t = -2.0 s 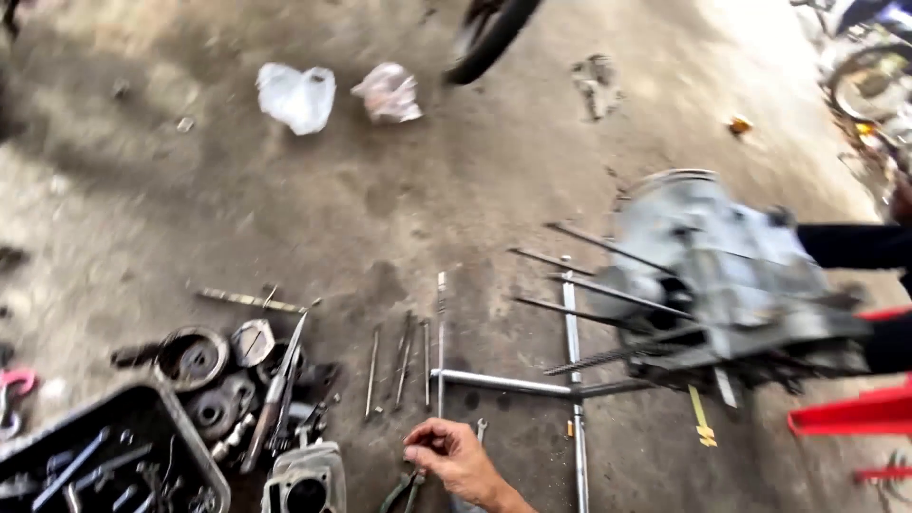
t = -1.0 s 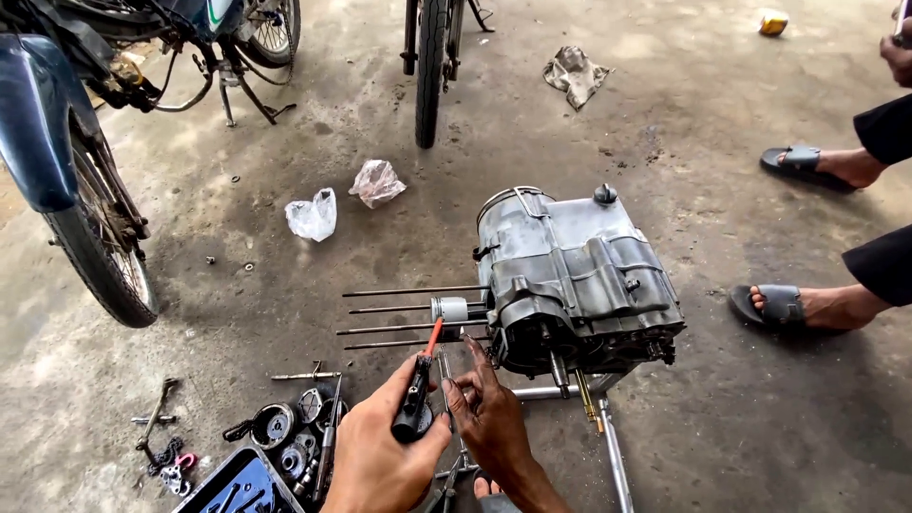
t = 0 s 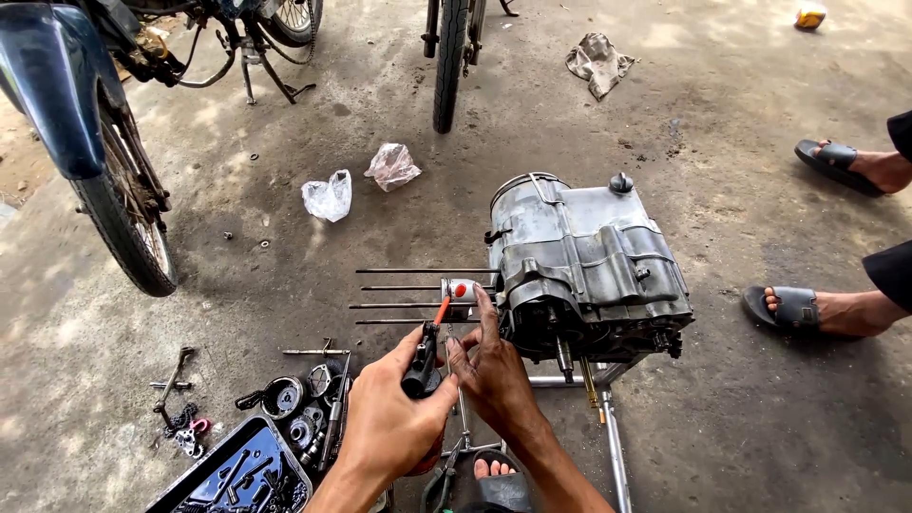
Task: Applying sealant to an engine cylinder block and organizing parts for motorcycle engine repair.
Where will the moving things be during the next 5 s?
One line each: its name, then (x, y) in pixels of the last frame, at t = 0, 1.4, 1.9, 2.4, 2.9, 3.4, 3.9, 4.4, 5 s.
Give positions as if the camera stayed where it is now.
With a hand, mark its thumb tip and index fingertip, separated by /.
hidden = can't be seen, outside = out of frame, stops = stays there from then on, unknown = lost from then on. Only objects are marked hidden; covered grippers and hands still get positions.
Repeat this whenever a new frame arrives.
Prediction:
orange oil can with black pump and red spout: (422, 385) outside outside (427, 394) (391, 452) outside outside outside outside
left hand: (457, 376)/(425, 328) outside/(307, 482) (373, 500)/(376, 460) (452, 398)/(431, 339) (424, 453)/(415, 382) outside/(335, 488) outside/(315, 506) outside/(320, 495) outside/(332, 473)
right hand: (447, 344)/(480, 284) (457, 362)/(472, 313) (455, 351)/(485, 301) (463, 367)/(484, 315) (452, 351)/(480, 303) (448, 340)/(474, 279) (444, 342)/(447, 284) (456, 361)/(477, 317) (443, 368)/(465, 318)

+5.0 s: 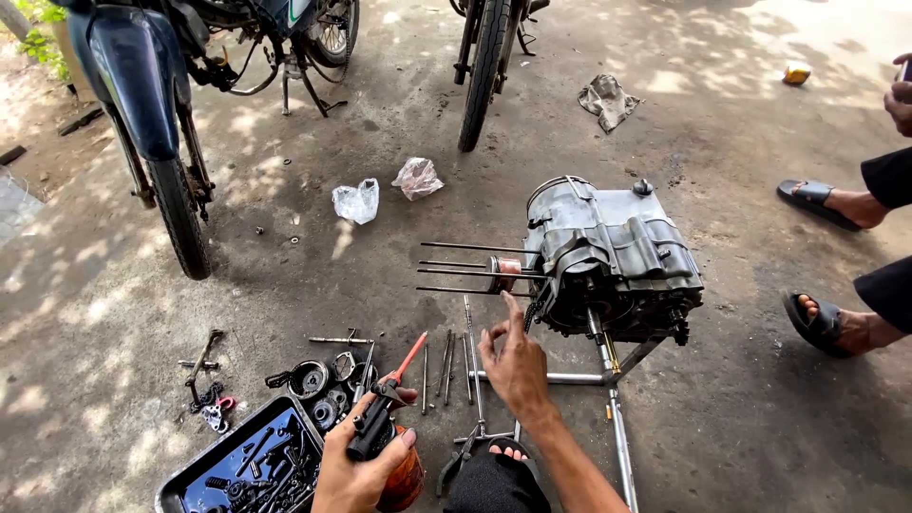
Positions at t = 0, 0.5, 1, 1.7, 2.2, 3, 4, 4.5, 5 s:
orange oil can with black pump and red spout: (385, 445) (381, 454) (384, 448) (389, 451) (393, 445) (364, 462) (389, 439) stops
left hand: (412, 434)/(412, 397) (411, 440)/(414, 407) (413, 440)/(417, 407) (416, 441)/(414, 396) (419, 437)/(418, 390) (399, 451)/(400, 422) (420, 430)/(421, 401) stops
right hand: (489, 335)/(511, 291) (499, 305)/(500, 255) (497, 301)/(495, 250) (503, 331)/(517, 285) (502, 317)/(525, 264) (511, 305)/(501, 257) (496, 314)/(492, 293) (497, 311)/(500, 294) (497, 318)/(505, 291)

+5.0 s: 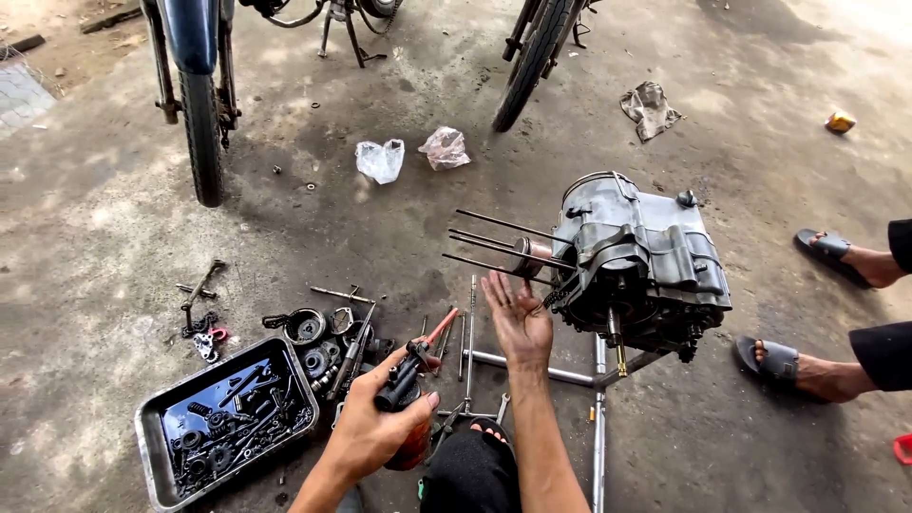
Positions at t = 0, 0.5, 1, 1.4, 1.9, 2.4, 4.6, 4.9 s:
orange oil can with black pump and red spout: (403, 400) (404, 396) (469, 378) (508, 333) (503, 345) (500, 340) outside outside
left hand: (436, 394)/(442, 367) (434, 399)/(437, 368) (491, 389)/(484, 328) (523, 347)/(517, 291) (517, 358)/(511, 304) (517, 351)/(507, 305) outside unknown
right hand: (515, 300)/(525, 275) (518, 292)/(525, 264) (526, 310)/(524, 279) (532, 313)/(524, 289) (526, 313)/(522, 282) (522, 310)/(517, 280) unknown

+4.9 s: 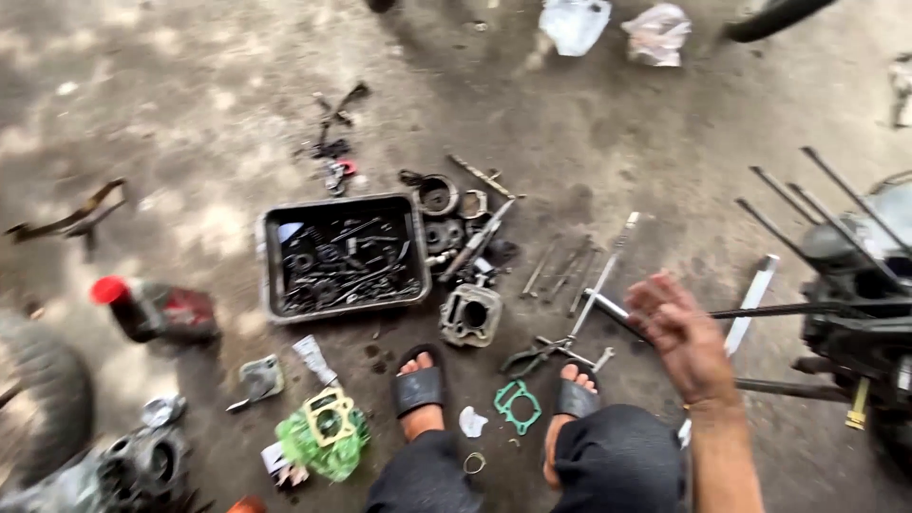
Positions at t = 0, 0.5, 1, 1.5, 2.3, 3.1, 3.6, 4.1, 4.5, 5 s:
right hand: (667, 314)/(662, 279) (597, 299)/(628, 282) (484, 306)/(500, 267) (533, 281)/(516, 256) (407, 343)/(380, 361) (462, 320)/(468, 314) (514, 328)/(486, 322) (465, 358)/(476, 326) (478, 333)/(474, 326) (474, 360)/(479, 356)

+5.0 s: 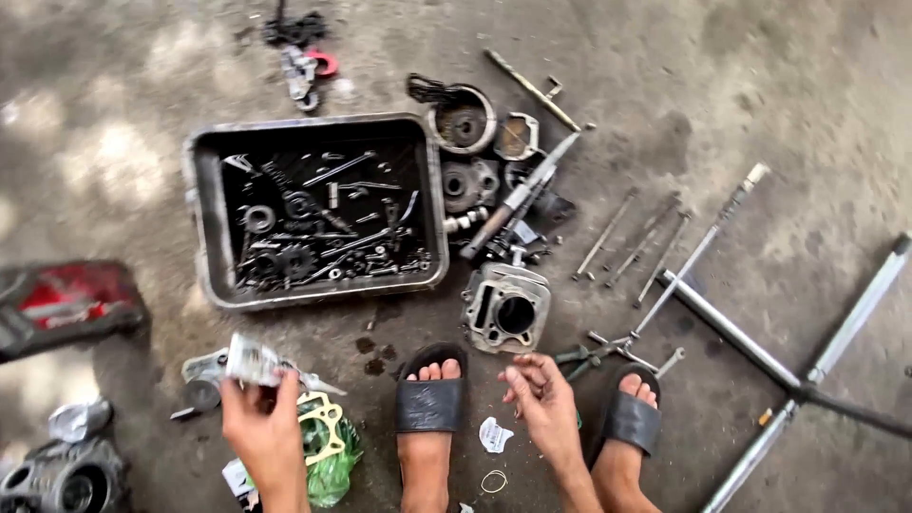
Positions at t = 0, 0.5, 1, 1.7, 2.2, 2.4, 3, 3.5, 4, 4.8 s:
silver-white gasket sealant tube: (268, 368) (462, 331) (480, 335) (481, 357) (470, 353) (452, 352) (407, 380) (405, 387) (410, 407) (470, 363)
left hand: (298, 373)/(268, 360) (465, 337)/(463, 316) (477, 341)/(482, 320) (483, 359)/(487, 335) (483, 355)/(482, 323) (470, 350)/(466, 326) (414, 367)/(434, 370) (420, 382)/(435, 377) (416, 404)/(426, 386) (465, 364)/(477, 339)
right hand: (510, 375)/(516, 367) (565, 343)/(566, 329) (563, 344)/(567, 329) (564, 344)/(568, 327) (561, 343)/(565, 327) (556, 346)/(558, 333) (526, 401)/(523, 384) (533, 406)/(530, 398) (571, 395)/(564, 397) (569, 350)/(590, 323)

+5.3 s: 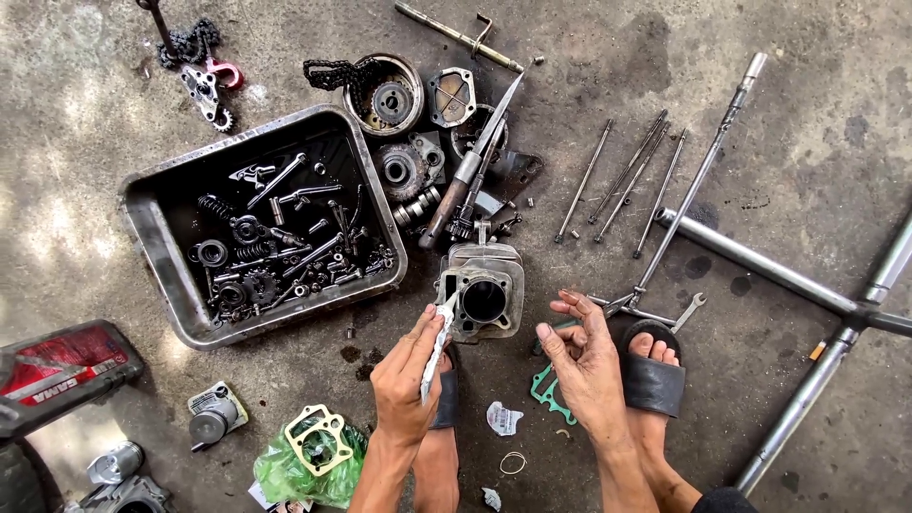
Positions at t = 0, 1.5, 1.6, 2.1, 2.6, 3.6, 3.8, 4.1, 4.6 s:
silver-white gasket sealant tube: (437, 345) (423, 356) (422, 369) (317, 445) (281, 454) (291, 448) stops
left hand: (430, 345)/(437, 317) (427, 358)/(421, 330) (426, 368)/(420, 340) (336, 434)/(332, 410) (292, 433)/(305, 411) (304, 426)/(318, 400) (304, 427)/(314, 404) stops
right hand: (543, 330)/(560, 296) (481, 353)/(491, 333) (468, 358)/(481, 317) (450, 346)/(446, 337) (450, 370)/(445, 352) (445, 341)/(446, 303) (432, 353)/(443, 323) (437, 385)/(441, 353) (432, 387)/(430, 351)

